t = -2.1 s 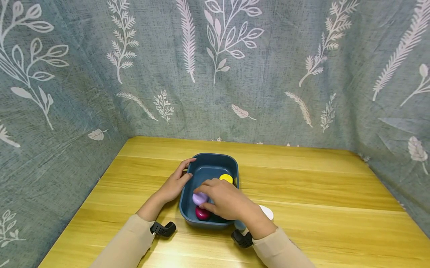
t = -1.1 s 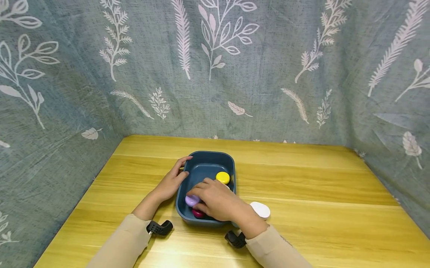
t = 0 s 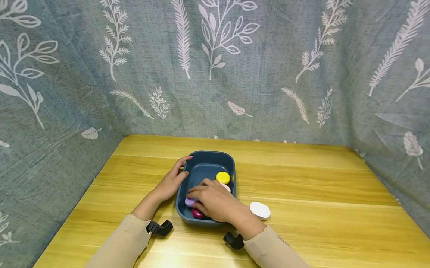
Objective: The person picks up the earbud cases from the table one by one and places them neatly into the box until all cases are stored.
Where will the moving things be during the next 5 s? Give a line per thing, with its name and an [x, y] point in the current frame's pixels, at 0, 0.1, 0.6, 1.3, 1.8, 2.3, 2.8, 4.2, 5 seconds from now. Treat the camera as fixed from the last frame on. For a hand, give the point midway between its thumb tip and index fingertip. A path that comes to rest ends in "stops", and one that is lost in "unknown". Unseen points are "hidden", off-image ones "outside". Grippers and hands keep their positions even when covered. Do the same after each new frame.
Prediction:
right hand: [195, 199] [196, 199] [197, 198] [201, 193] [204, 189] [207, 185] [211, 181] [228, 184] [239, 187]

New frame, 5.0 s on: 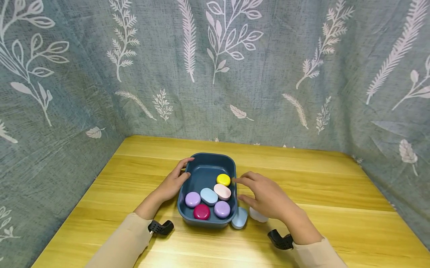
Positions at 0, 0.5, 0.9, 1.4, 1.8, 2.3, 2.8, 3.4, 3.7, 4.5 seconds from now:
white oval earbud case: [259, 214] [259, 214] [259, 214] [259, 214] [259, 214] [259, 212] [259, 212] [259, 210] [258, 208] [256, 198]
right hand: [240, 188] [246, 191] [250, 194] [252, 200] [254, 204] [255, 208] [256, 210] [257, 208] [256, 205] [255, 196]

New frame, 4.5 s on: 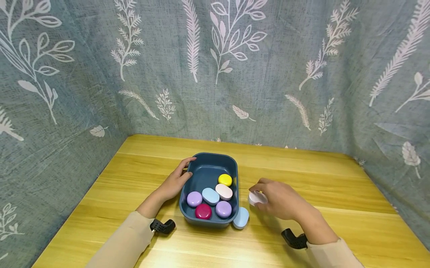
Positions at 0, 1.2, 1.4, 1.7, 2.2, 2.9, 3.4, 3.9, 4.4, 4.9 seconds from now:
white oval earbud case: [258, 199] [251, 177] [249, 175] [246, 171] [241, 168] [235, 165] [231, 164] [228, 164] [225, 165] [224, 167]
right hand: [257, 197] [249, 176] [248, 174] [245, 170] [241, 168] [234, 165] [231, 164] [228, 164] [226, 164] [224, 166]

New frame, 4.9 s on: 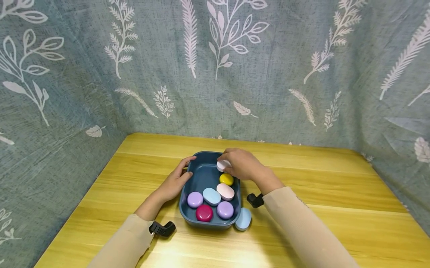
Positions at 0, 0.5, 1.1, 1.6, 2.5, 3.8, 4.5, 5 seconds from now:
right hand: [225, 165] [225, 166] [224, 167] [224, 168] [225, 168] [233, 170] [238, 175] [242, 177]

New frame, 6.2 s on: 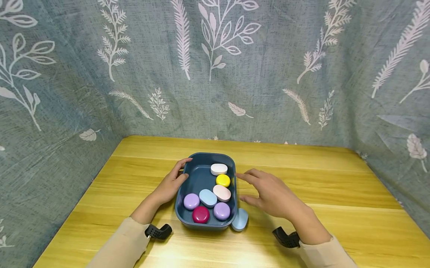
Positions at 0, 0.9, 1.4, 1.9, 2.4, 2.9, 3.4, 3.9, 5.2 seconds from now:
light blue oval earbud case: [240, 220] [240, 220] [240, 220] [240, 220] [240, 219] [239, 218] [241, 216] [243, 211] [247, 199]
right hand: [243, 185] [244, 195] [242, 204] [241, 215] [238, 221] [238, 221] [239, 218] [241, 211] [245, 197]

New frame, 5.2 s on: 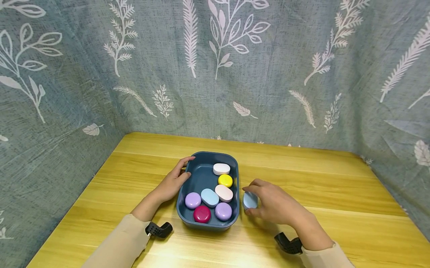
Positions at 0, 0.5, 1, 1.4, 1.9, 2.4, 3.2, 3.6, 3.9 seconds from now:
light blue oval earbud case: [251, 200] [251, 196] [250, 191] [249, 187] [248, 185] [247, 184] [244, 184] [241, 181] [239, 177]
right hand: [248, 198] [248, 193] [248, 188] [248, 185] [247, 183] [247, 183] [244, 182] [241, 178] [238, 175]

